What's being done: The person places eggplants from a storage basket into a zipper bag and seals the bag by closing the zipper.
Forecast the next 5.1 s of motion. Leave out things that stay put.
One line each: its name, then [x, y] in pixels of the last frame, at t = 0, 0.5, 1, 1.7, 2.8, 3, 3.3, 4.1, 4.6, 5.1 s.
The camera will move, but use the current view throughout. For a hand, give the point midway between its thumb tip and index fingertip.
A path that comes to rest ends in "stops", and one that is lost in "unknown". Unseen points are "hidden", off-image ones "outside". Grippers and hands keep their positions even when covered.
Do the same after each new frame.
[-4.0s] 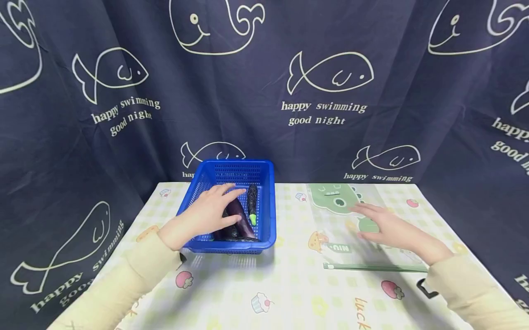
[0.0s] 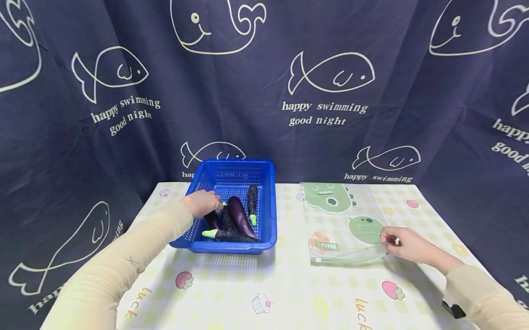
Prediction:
smooth purple eggplant: hidden hidden [222, 205] [233, 190] [262, 183] [268, 185] [277, 189] [301, 207] [318, 217] [336, 224]
dark eggplant with green stem: [230, 236] [238, 232] [249, 228] [245, 230] stops
right hand: [393, 246] [395, 243] [393, 241] [392, 240] [388, 238] [388, 238] [388, 238] [388, 237] [387, 235] [389, 231]

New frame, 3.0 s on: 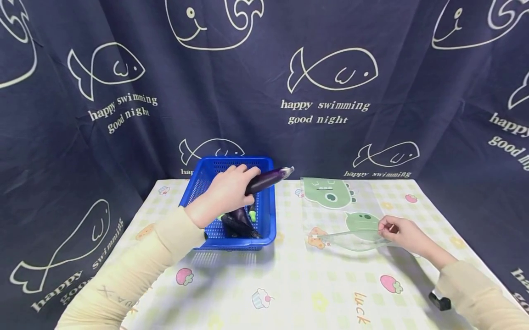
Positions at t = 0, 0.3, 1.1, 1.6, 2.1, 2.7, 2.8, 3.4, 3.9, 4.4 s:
smooth purple eggplant: [264, 181] [274, 185] [297, 203] [315, 213] [333, 220] [332, 227] [331, 227] [335, 236] stops
left hand: [261, 185] [270, 190] [294, 209] [310, 218] [330, 229] [331, 234] [331, 234] [333, 242] stops
right hand: [386, 233] [386, 233] [386, 232] [385, 231] [387, 226] [385, 223] unknown

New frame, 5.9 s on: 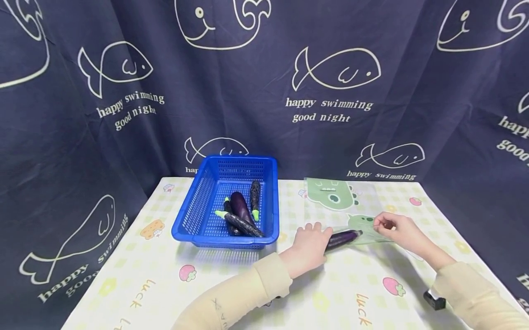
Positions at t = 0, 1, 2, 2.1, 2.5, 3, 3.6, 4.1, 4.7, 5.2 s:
smooth purple eggplant: [337, 240] [334, 240] [342, 239] [342, 238] [346, 238] [350, 236] [354, 236] [357, 234] stops
left hand: [333, 248] [327, 246] [335, 249] [336, 249] [343, 247] [349, 246] [357, 248] [359, 252] [359, 258] [363, 255]

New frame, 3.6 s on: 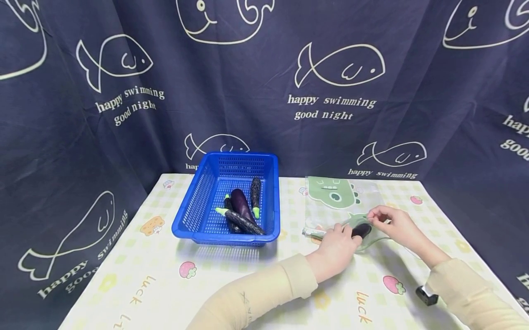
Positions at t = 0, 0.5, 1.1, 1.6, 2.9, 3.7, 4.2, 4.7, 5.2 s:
smooth purple eggplant: [355, 235] [358, 233] [360, 234] [360, 232] [364, 224] stops
left hand: [358, 247] [360, 251] [360, 257] [364, 254] [374, 244] [374, 242] [365, 245] [346, 237] [315, 224]

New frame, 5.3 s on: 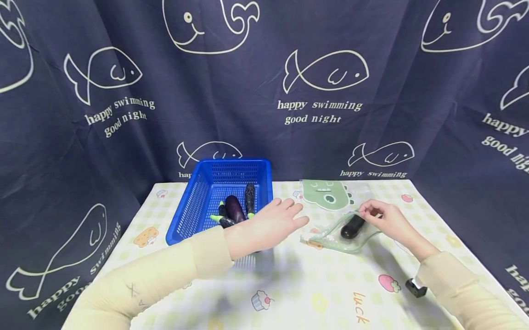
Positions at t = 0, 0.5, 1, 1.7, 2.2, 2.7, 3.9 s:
dark eggplant with green stem: [226, 223] [226, 223] [226, 223] [226, 223] [238, 226] [237, 226] [236, 204]
left hand: [303, 223] [280, 209] [255, 206] [242, 211] [237, 225] [234, 224] [230, 201]

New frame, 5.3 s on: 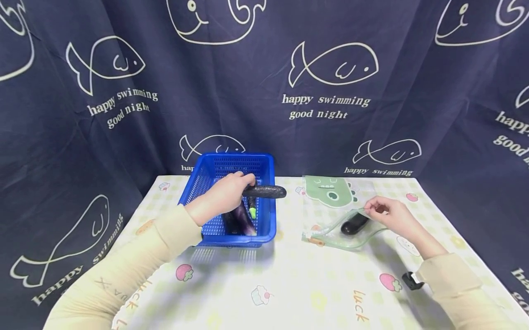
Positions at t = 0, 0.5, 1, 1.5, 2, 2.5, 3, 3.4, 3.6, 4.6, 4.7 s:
dark eggplant with green stem: [260, 192] [275, 197] [290, 201] [310, 213] [324, 218] [332, 223] [336, 229] [336, 230] [338, 232] [343, 235] [343, 235]
left hand: [251, 191] [267, 198] [282, 203] [302, 212] [313, 216] [327, 230] [329, 233] [331, 237] [332, 234] [341, 240] [341, 241]

